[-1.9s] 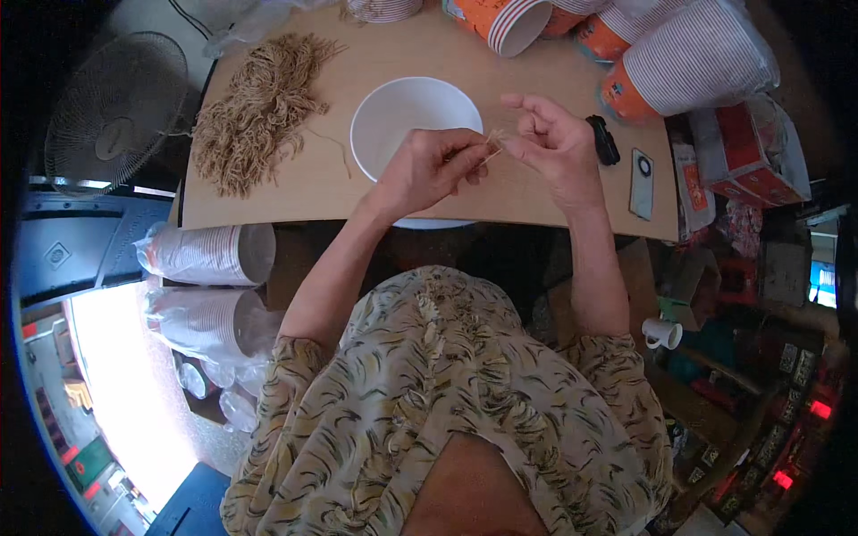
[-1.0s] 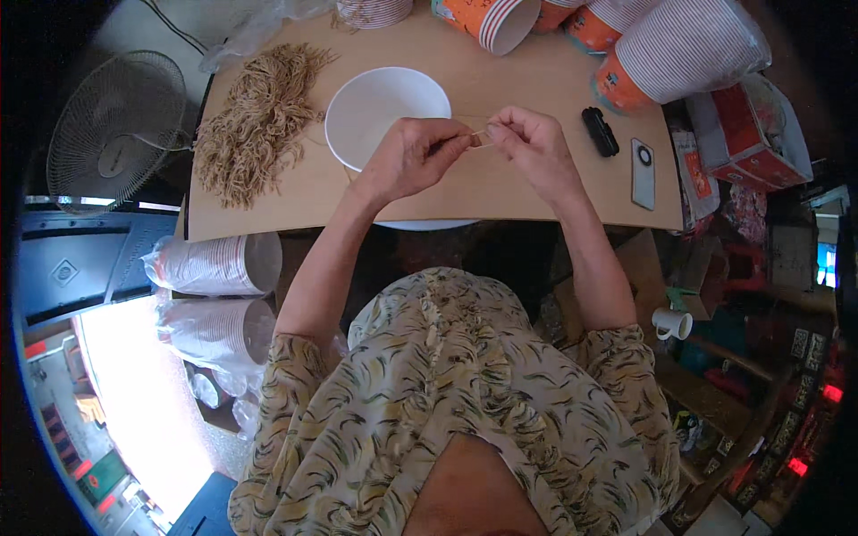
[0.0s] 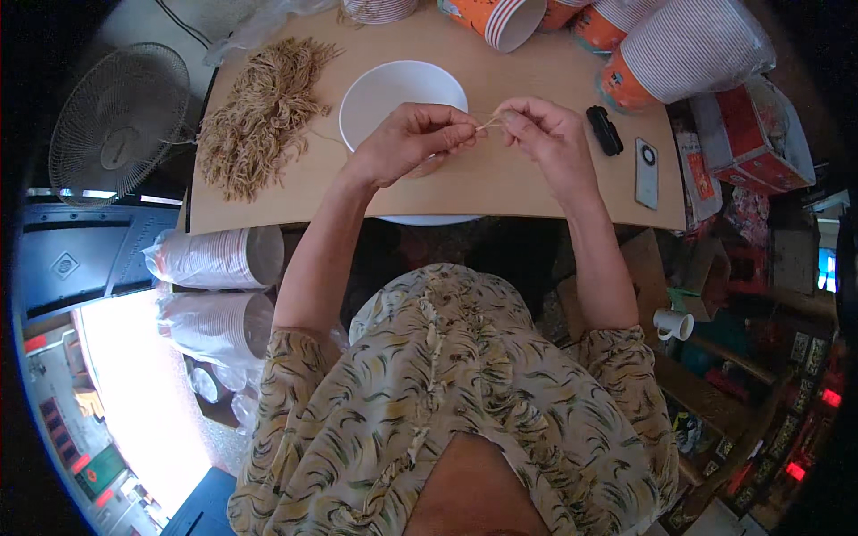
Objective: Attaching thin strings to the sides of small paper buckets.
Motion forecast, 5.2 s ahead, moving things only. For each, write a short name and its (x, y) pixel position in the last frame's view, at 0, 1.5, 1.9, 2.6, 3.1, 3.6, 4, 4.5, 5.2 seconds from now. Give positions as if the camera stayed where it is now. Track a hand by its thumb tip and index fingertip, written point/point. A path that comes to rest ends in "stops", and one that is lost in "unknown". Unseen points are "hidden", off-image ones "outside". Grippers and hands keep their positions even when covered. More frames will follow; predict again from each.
thin tan string: (488, 125) (479, 121) (476, 130) (471, 136) (478, 140) (482, 146) (486, 149) (481, 149) (479, 155)
left hand: (469, 130)/(477, 135) (460, 129)/(465, 129) (458, 124)/(466, 125) (463, 129)/(468, 134) (468, 137)/(467, 137) (470, 146)/(470, 139) (473, 148)/(473, 144) (466, 139)/(472, 139) (469, 148)/(471, 143)
right hand: (507, 115)/(498, 118) (493, 101)/(485, 100) (486, 133)/(485, 122) (481, 150)/(490, 133) (484, 149)/(487, 143) (488, 144)/(484, 148) (493, 141)/(484, 148) (496, 136)/(487, 134) (483, 149)/(480, 150)

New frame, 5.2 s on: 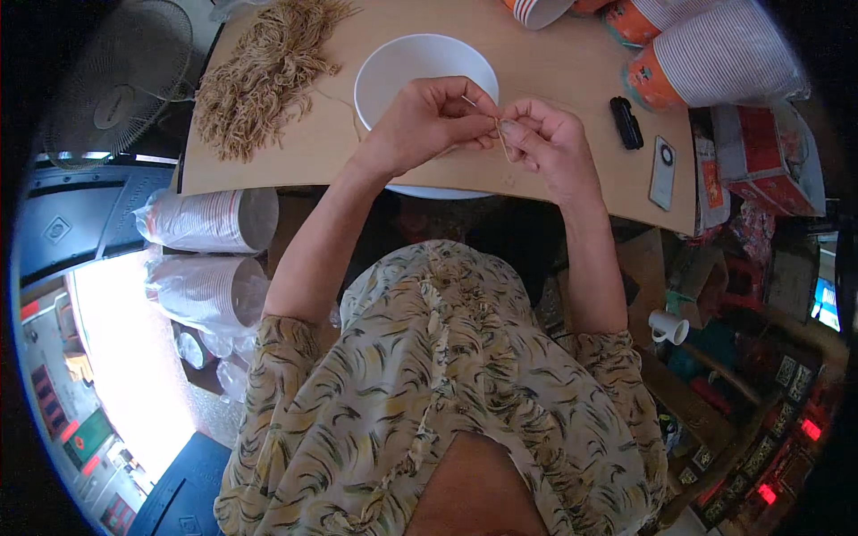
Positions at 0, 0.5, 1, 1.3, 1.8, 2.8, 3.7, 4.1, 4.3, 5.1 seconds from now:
thin tan string: (500, 130) (498, 126) (508, 122) (511, 115) (528, 116) (573, 125) (532, 69) (475, 194) (475, 174) (486, 131)
left hand: (490, 120)/(493, 116) (488, 118)/(489, 112) (489, 122)/(496, 102) (491, 126)/(503, 102) (503, 119)/(507, 114) (383, 122)/(386, 101) (475, 175)/(481, 183) (466, 208)/(463, 206) (462, 184)/(463, 180) (437, 171)/(437, 170)
right hand: (505, 124)/(501, 125) (515, 115)/(504, 120) (518, 114)/(513, 118) (530, 107)/(525, 108) (539, 129)/(539, 124) (641, 127)/(616, 117) (564, 92)/(540, 83) (488, 162)/(488, 135) (476, 184)/(471, 167) (476, 176)/(479, 174)

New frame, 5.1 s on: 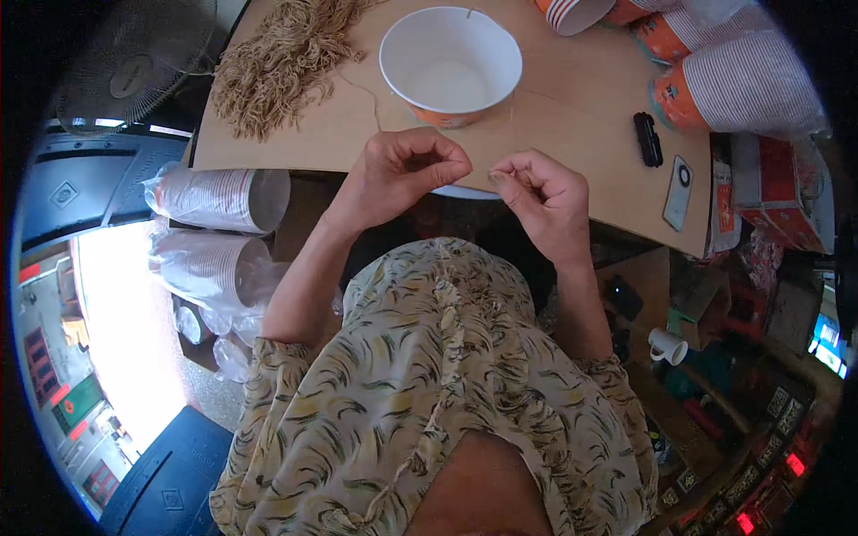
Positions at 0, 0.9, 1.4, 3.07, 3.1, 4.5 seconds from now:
orange paper bucket with white interior: (450, 67) (458, 98) (457, 95) (445, 77) (445, 77) (484, 71)
thin tan string: (511, 134) (490, 91) (469, 95) (474, 121) (474, 121) (468, 134)
left hand: (457, 170)/(457, 168) (431, 90)/(433, 84) (439, 95)/(439, 87) (458, 141)/(466, 125) stops
right hand: (496, 179)/(499, 177) (498, 114)/(512, 108) (476, 114)/(487, 109) (480, 137)/(489, 128) (480, 139)/(489, 129) (475, 137)/(481, 126)

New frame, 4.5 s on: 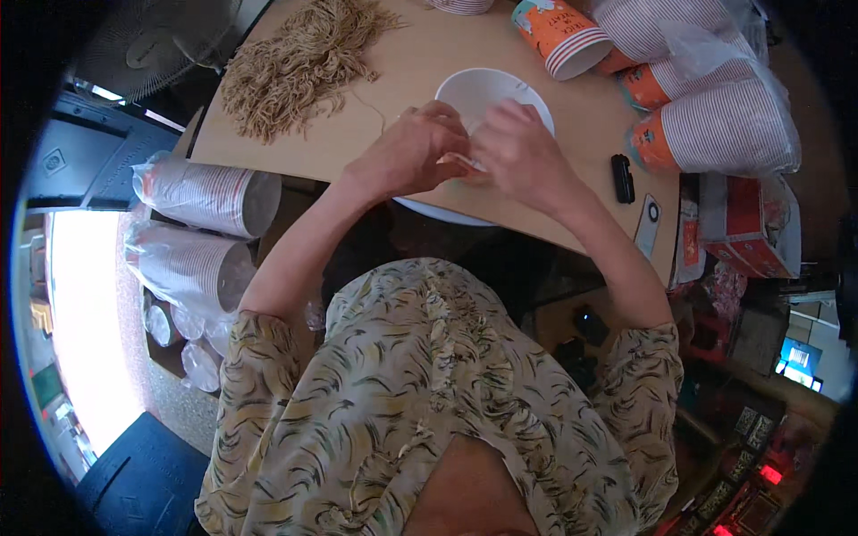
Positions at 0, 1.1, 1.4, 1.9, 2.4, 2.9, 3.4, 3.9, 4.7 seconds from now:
orange paper bucket with white interior: (491, 107) (493, 125) stops
thin tan string: (472, 162) (515, 116) (499, 103) (493, 112) (493, 114) (497, 110) (500, 108) (493, 110) (487, 106)
left hand: (463, 171)/(466, 154) (465, 169)/(467, 163) (466, 132)/(465, 135) (477, 117)/(482, 128) (480, 107)/(488, 122) (476, 106)/(484, 118) (481, 121)/(484, 123) (478, 125)/(483, 114) (478, 117)/(479, 105)
right hand: (477, 165)/(484, 156) (516, 116)/(506, 124) (512, 122)/(504, 131) (517, 114)/(509, 115) (516, 90)/(513, 99) (513, 95)/(509, 103) (507, 101)/(505, 105) (497, 99)/(493, 104) (490, 105)/(487, 112)

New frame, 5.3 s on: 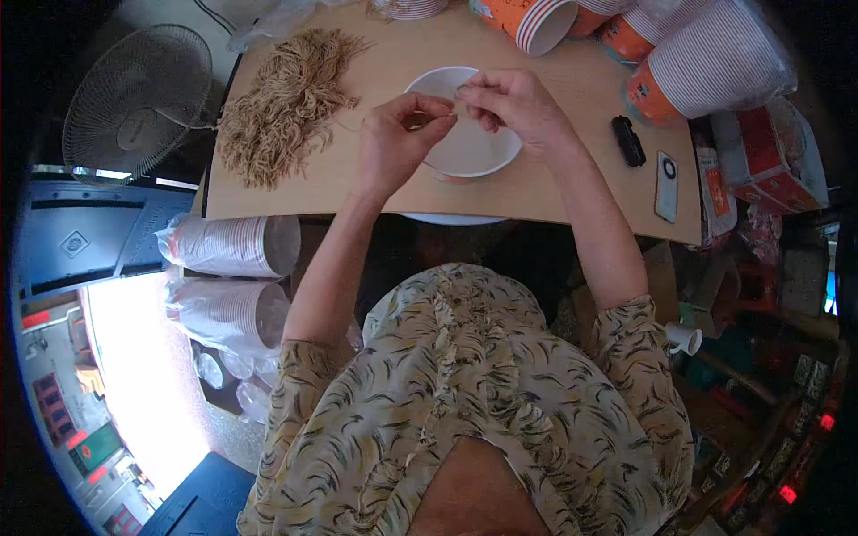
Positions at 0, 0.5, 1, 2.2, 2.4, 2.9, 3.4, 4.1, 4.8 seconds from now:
thin tan string: (457, 103) (464, 126) (465, 123) (467, 128) (468, 128) (471, 121) (467, 129) stops
left hand: (448, 121)/(445, 116) (443, 118)/(449, 113) (450, 124)/(452, 120) (460, 130)/(461, 124) stops
right hand: (462, 98)/(458, 104) (470, 130)/(468, 115) (467, 132)/(470, 123) (472, 123)/(471, 124) (475, 122)/(473, 124) (482, 117)/(478, 114) (475, 129)/(477, 123) (477, 126)/(475, 122) (480, 123)/(474, 118)

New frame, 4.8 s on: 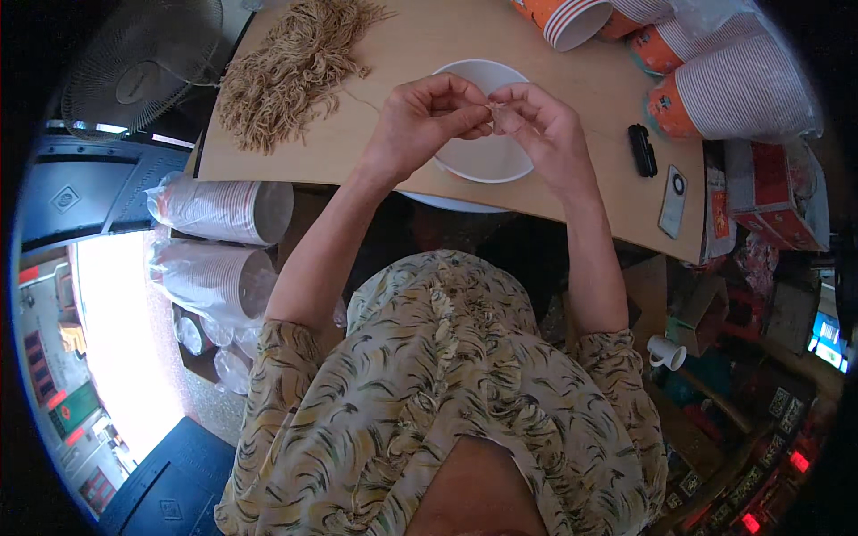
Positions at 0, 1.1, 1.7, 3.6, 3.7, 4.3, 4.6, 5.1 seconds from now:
orange paper bucket with white interior: (487, 137) (487, 137) (487, 137) (516, 49) (514, 42) hidden hidden hidden
thin tan string: (492, 113) (483, 112) (485, 112) (448, 83) (448, 83) hidden hidden hidden
left hand: (482, 109)/(483, 105) (469, 125)/(468, 102) (460, 111)/(463, 110) (443, 125)/(455, 126) (439, 126)/(454, 123) unknown
right hand: (501, 109)/(495, 103) (502, 108)/(502, 111) (502, 109)/(501, 111) (626, 130)/(601, 37) (622, 121)/(598, 27) unknown

